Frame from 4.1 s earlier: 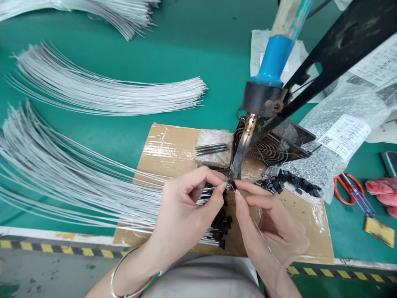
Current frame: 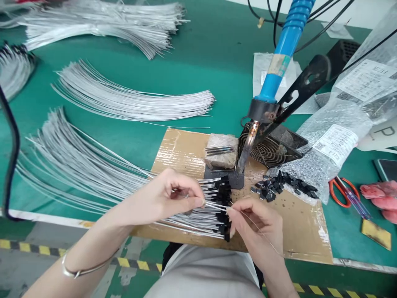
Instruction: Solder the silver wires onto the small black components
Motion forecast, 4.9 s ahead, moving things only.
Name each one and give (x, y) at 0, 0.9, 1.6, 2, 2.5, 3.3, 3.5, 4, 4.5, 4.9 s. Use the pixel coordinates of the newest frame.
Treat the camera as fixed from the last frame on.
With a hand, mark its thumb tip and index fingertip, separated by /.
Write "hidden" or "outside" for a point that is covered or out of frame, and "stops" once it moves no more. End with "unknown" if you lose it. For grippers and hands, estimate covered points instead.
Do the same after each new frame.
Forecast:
thin silver solder wire: (261, 233) (251, 221) (255, 213) (254, 212) (257, 214) stops
pair of silver-white wires: (136, 169) (148, 164) (135, 165) (135, 167) (136, 169) stops
left hand: (167, 198)/(160, 211) (177, 203)/(187, 200) (186, 190)/(183, 200) (187, 191)/(190, 201) (187, 193)/(187, 204) stops
right hand: (190, 206)/(192, 217) (198, 203)/(196, 216) (218, 190)/(196, 193) (197, 195)/(192, 193) (196, 195)/(192, 195) (199, 194)/(193, 197) (198, 192)/(193, 197) (199, 192)/(193, 195) (207, 191)/(194, 188) (207, 192)/(196, 191)

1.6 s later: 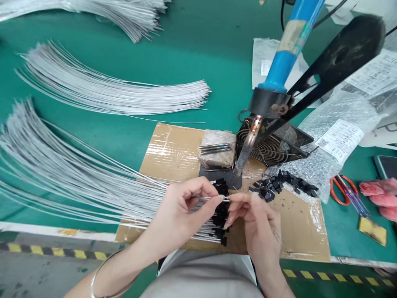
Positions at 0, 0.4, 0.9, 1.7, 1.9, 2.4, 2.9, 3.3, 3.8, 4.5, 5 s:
pair of silver-white wires: (124, 167) (125, 170) (126, 172) (128, 170) (128, 170) (129, 170) stops
right hand: (218, 193)/(194, 196) (195, 200)/(190, 197) (194, 199)/(190, 200) (198, 199)/(191, 202) (196, 197)/(191, 201) (197, 196)/(191, 199) (206, 194)/(192, 192) (206, 195)/(194, 195) (205, 196)/(194, 194) (195, 196)/(191, 197) (197, 198)/(194, 206)

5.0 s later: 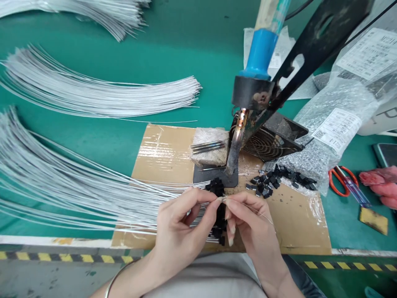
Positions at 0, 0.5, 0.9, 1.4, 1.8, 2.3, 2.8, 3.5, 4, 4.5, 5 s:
thin silver solder wire: (259, 215) (258, 216) (258, 216) (264, 214) (272, 225) (282, 219) (281, 217) (267, 215) (267, 215) (259, 209) (254, 211)
small black component: hidden hidden hidden hidden (251, 187) (254, 187) (247, 196) (228, 199) (228, 198) (228, 189) (227, 181)
left hand: (175, 199)/(178, 207) (175, 196)/(179, 203) (177, 196)/(180, 203) (175, 193)/(176, 200) (173, 194)/(178, 197) (174, 193)/(177, 199) (176, 191)/(177, 198) (180, 196)/(185, 205) (181, 196)/(186, 205) (184, 187)/(187, 196) (182, 181)/(185, 188)
right hand: (191, 198)/(189, 205) (190, 197)/(186, 199) (191, 196)/(188, 201) (212, 194)/(198, 190) (214, 186)/(211, 182) (219, 189)/(216, 186) (210, 189)/(210, 190) (193, 192)/(194, 192) (193, 193)/(194, 194) (217, 194)/(209, 176) (208, 194)/(209, 204)

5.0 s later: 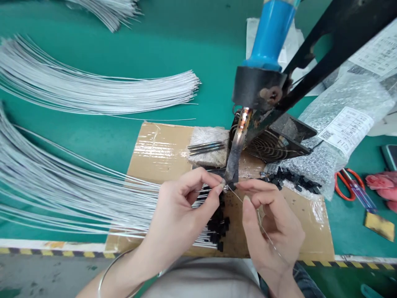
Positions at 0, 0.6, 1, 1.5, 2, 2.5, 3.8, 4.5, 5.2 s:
right hand: (208, 200)/(210, 211) (203, 197)/(209, 209) (203, 197)/(210, 211) (206, 196)/(210, 211) (204, 197)/(209, 213) (203, 195)/(208, 211) (198, 200)/(205, 211) (197, 200)/(202, 209) (200, 202)/(204, 212)

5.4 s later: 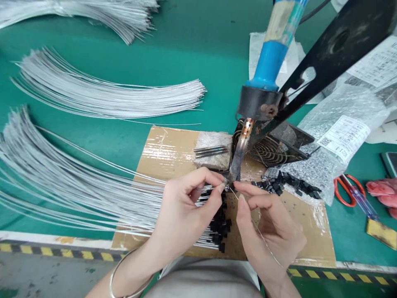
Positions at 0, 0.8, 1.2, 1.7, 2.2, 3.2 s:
thin silver solder wire: (258, 225) (255, 230) (255, 231) stops

